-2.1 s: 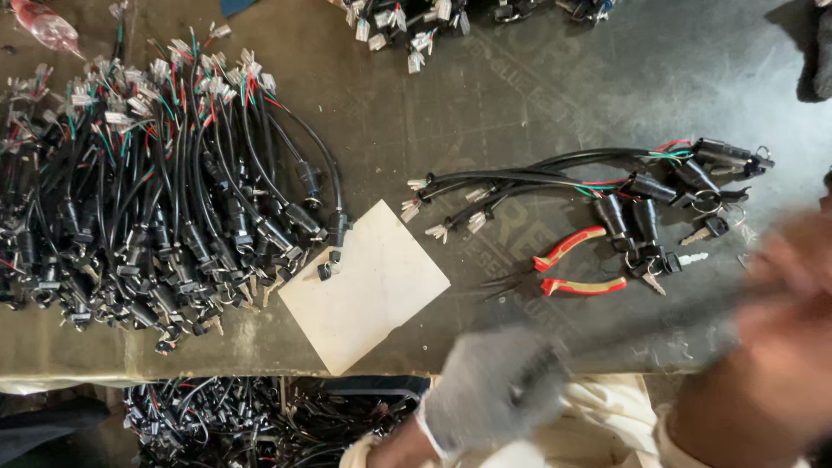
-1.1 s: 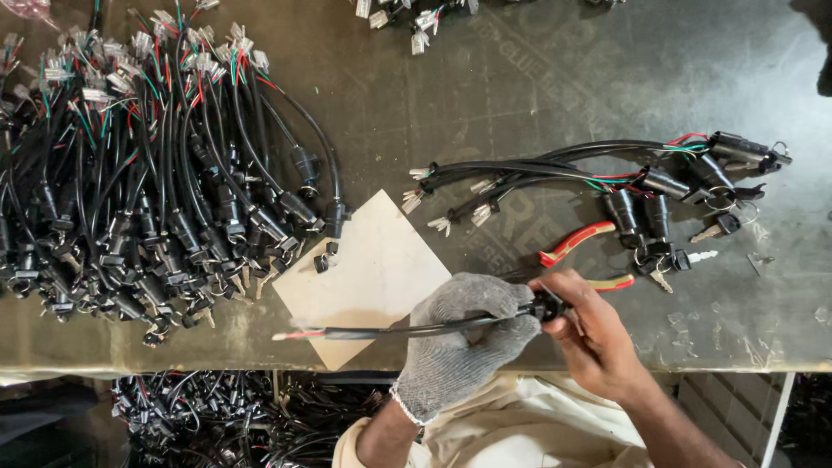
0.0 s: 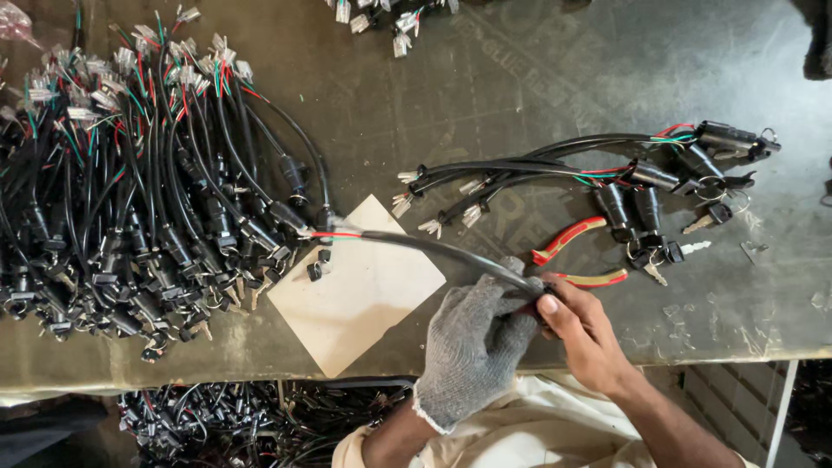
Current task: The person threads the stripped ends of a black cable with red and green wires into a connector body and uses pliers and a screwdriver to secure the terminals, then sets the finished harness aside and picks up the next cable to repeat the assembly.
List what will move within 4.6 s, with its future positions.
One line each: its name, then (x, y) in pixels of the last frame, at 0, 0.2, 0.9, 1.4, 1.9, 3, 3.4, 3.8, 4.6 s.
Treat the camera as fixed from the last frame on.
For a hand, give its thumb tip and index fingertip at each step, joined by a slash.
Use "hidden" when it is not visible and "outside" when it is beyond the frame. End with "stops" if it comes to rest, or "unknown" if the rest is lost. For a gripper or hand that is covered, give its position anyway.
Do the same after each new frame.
red and yellow pliers: (556, 263) (556, 263) (556, 263) (556, 263) (556, 263) (556, 263) (556, 263) (563, 273) (562, 314)
black key switch cable harness: (449, 252) (437, 293) (412, 322) (473, 215) (633, 248) (627, 251) (506, 214) (512, 215) (543, 233)
left hand: (531, 317)/(524, 289) (533, 330)/(528, 287) (515, 351)/(519, 336) (515, 318)/(511, 259) (510, 319)/(495, 277) (515, 327)/(503, 291) (499, 330)/(495, 293) (514, 339)/(500, 296) (521, 362)/(502, 288)
right hand: (543, 299)/(528, 302) (541, 321)/(530, 326) (519, 349)/(495, 343) (525, 336)/(530, 288) (538, 306)/(534, 284) (560, 315)/(542, 305) (508, 301)/(525, 238) (556, 312)/(566, 262) (549, 314)/(539, 279)

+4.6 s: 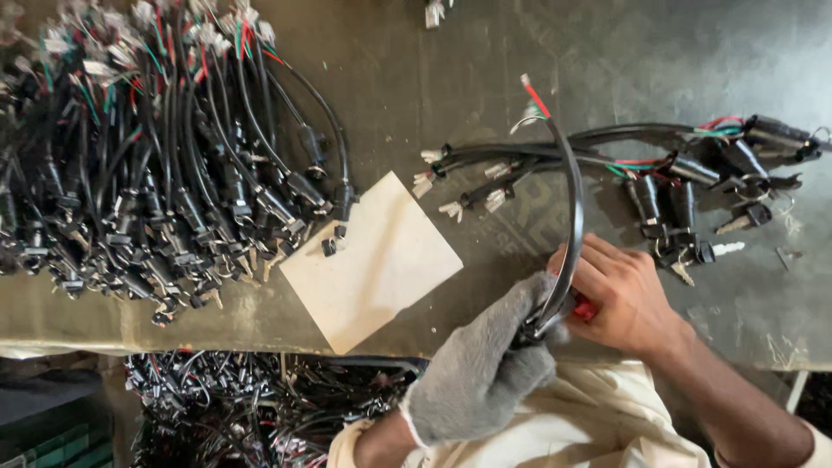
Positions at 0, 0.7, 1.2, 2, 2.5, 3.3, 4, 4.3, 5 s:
red and yellow pliers: (581, 307) (567, 315) (568, 316) (570, 317) (576, 249) stops
black key switch cable harness: (576, 221) (547, 194) (584, 196) (555, 219) (277, 114) hidden hidden hidden hidden
black key switch cable harness: (582, 156) (582, 156) (582, 156) (582, 156) (582, 156) (661, 114) (547, 325) (510, 338) (656, 385)
left hand: (541, 353)/(528, 275) (537, 332)/(501, 281) (521, 325)/(502, 279) (538, 363)/(534, 287) (313, 220)/(251, 186) (557, 319)/(544, 257) (563, 343)/(571, 312) (464, 346)/(499, 325) (642, 404)/(629, 370)
right hand: (567, 306)/(561, 269) (561, 323)/(577, 298) (561, 328)/(575, 299) (541, 317)/(543, 284) (581, 221)/(610, 182) (683, 174)/(691, 156) (572, 352)/(543, 363) (509, 342)/(522, 330) outside/(797, 334)

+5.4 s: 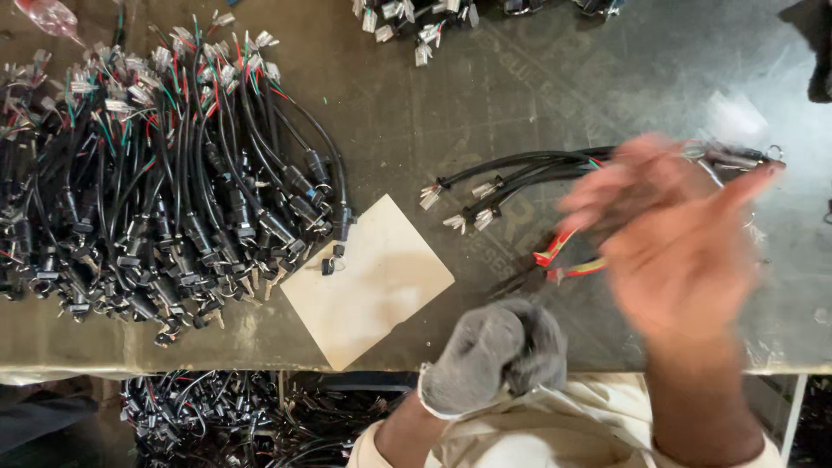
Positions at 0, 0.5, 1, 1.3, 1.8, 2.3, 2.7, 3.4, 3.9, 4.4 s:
red and yellow pliers: (554, 264) (554, 264) (554, 264) (554, 264) (554, 264) (554, 264) (554, 264) (554, 264) (566, 260) (558, 316)
black key switch cable harness: (591, 241) (430, 302) (414, 311) (411, 301) (417, 289) (458, 241) (449, 305) (475, 202) (548, 185) (611, 257)
left hand: (513, 332)/(548, 355) (501, 309)/(497, 290) (523, 322)/(499, 301) (519, 319)/(483, 294) (519, 314)/(501, 285) (535, 333)/(536, 294) (534, 375)/(541, 332) (517, 301)/(515, 258) (498, 317)/(510, 298) (505, 337)/(509, 287)
right hand: (736, 218)/(609, 196) (530, 315)/(534, 277) (531, 321)/(531, 283) (539, 321)/(535, 284) (531, 324)/(530, 289) (539, 321)/(526, 325) (546, 359)/(543, 347) (542, 334)/(541, 280) (563, 290)/(575, 253) (551, 315)/(548, 292)

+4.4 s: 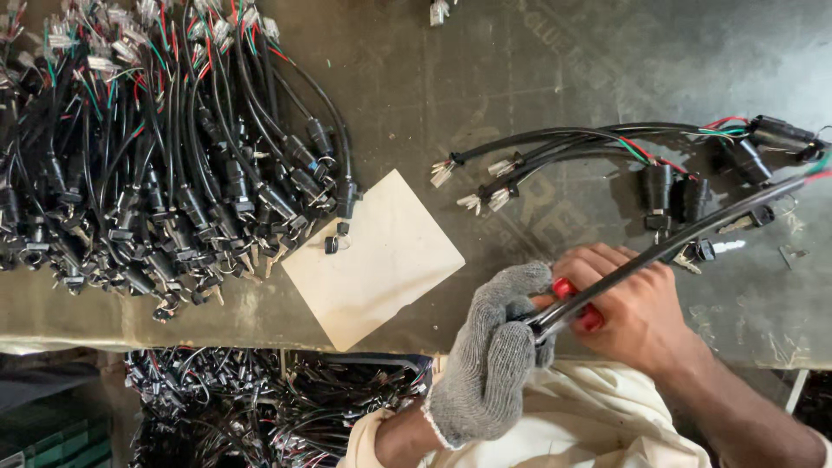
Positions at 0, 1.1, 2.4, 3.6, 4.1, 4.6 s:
red and yellow pliers: (577, 306) (575, 314) (557, 308) (581, 262) stops
black key switch cable harness: (657, 251) (617, 204) (602, 228) (296, 134) stops
black key switch cable harness: (575, 131) (575, 131) (575, 131) (522, 282) (502, 351) (580, 346)
left hand: (525, 331)/(529, 275) (524, 330)/(519, 282) (524, 327)/(502, 258) (556, 355)/(554, 337) (503, 328)/(536, 286) (546, 369)/(558, 350)
right hand: (569, 304)/(568, 280) (571, 327)/(582, 296) (547, 316)/(561, 290) (572, 283)/(528, 277) (549, 387)/(551, 364) (630, 386)/(608, 357)

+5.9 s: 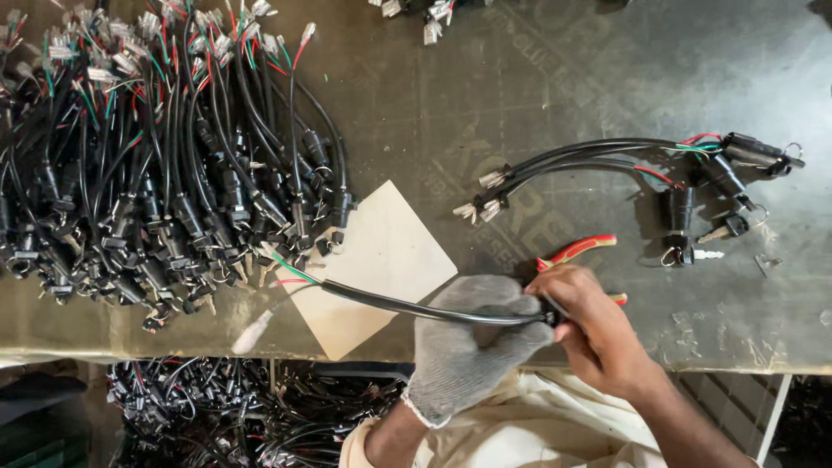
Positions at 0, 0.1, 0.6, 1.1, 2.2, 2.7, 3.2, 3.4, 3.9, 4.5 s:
red and yellow pliers: (564, 263) (564, 263) (564, 263) (564, 263) (569, 264) (588, 314) (576, 317) (573, 315) (570, 326) (563, 318)
black key switch cable harness: (435, 313) (437, 304) (450, 268) (443, 286) (536, 187) (604, 214) (608, 225) (574, 223) (603, 209) (616, 203)
left hand: (542, 334)/(521, 307) (547, 335)/(527, 305) (534, 321)/(529, 279) (538, 359)/(544, 324) (515, 306)/(519, 283) (535, 325)/(541, 284) (537, 338)/(532, 272) (551, 362)/(531, 282) (526, 331)/(514, 284) (544, 353)/(534, 277)
right hand: (559, 318)/(547, 291) (563, 321)/(546, 286) (548, 319)/(531, 305) (537, 349)/(529, 332) (565, 296)/(583, 259) (549, 310)/(562, 281) (561, 310)/(559, 285) (558, 322)/(552, 289) (556, 329)/(570, 307) (541, 317)/(556, 296)

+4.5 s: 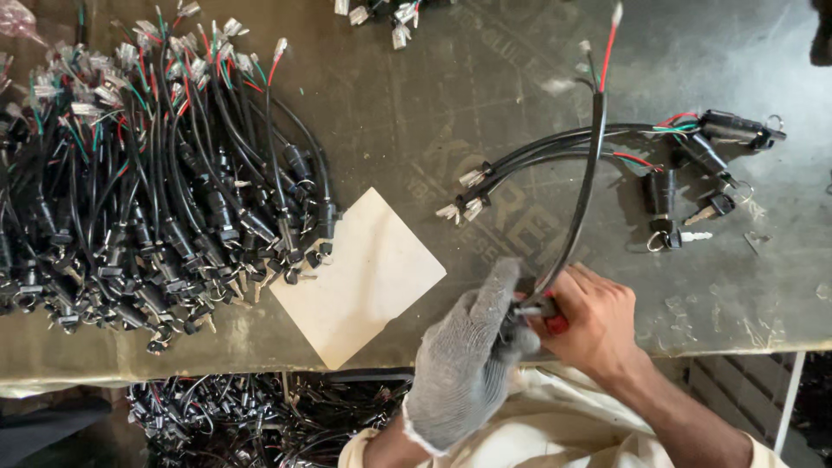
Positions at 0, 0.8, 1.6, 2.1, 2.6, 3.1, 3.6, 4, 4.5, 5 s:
red and yellow pliers: (549, 313) (538, 274) (558, 265) stops
black key switch cable harness: (585, 195) (426, 170) (292, 154) stops
black key switch cable harness: (577, 153) (577, 153) (483, 300) (548, 368) (482, 312) (614, 362) (480, 244) (441, 309) (434, 270) (448, 281)
left hand: (529, 350)/(511, 275) (420, 275)/(375, 222) (502, 334)/(510, 335) (527, 314)/(545, 299) (480, 338)/(520, 326) (579, 370)/(566, 332) (507, 317)/(518, 292) (518, 328)/(503, 293) (526, 322)/(499, 283) (546, 346)/(546, 293)
right hand: (531, 312)/(544, 290) (521, 292)/(549, 246) (545, 348)/(530, 312) (550, 427)/(532, 410) (548, 370)/(554, 336) outside/(819, 436) (523, 318)/(504, 293) (541, 316)/(536, 276) (540, 323)/(537, 284) (537, 324)/(524, 321)

